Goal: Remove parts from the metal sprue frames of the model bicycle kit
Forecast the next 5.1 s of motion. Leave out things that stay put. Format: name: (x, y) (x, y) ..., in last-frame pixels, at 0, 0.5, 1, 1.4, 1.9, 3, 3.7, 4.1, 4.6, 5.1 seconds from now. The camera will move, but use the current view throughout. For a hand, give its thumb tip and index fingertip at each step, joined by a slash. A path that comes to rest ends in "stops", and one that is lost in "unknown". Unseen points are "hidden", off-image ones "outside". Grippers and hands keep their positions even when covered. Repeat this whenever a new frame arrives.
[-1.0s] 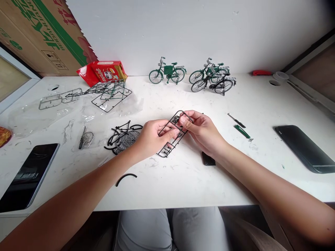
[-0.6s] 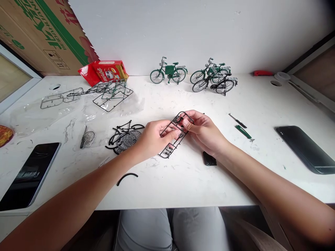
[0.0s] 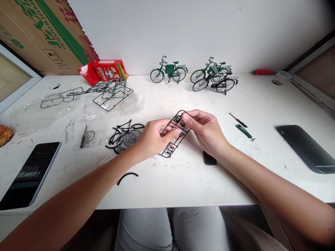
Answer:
left hand: (181, 131)/(180, 131) (181, 132)/(179, 132) (180, 132)/(180, 131) (181, 133)/(181, 132) (182, 133)/(181, 133) (181, 134)/(178, 137) (183, 133)/(178, 137) (183, 134)/(179, 136) (185, 135)/(179, 138) (183, 133)/(180, 135)
right hand: (183, 116)/(182, 117) (180, 115)/(179, 118) (180, 116)/(179, 117) (180, 117)/(179, 118) (179, 117)/(178, 119) (179, 118)/(177, 121) (180, 120)/(179, 117) (180, 122)/(180, 114) (181, 121)/(182, 121) (183, 118)/(180, 116)

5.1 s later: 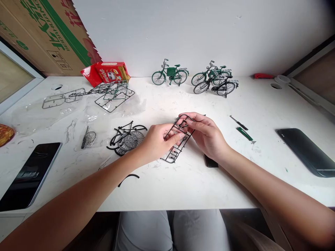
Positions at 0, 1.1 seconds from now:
right hand: (185, 120)/(182, 118) (181, 121)/(181, 125)

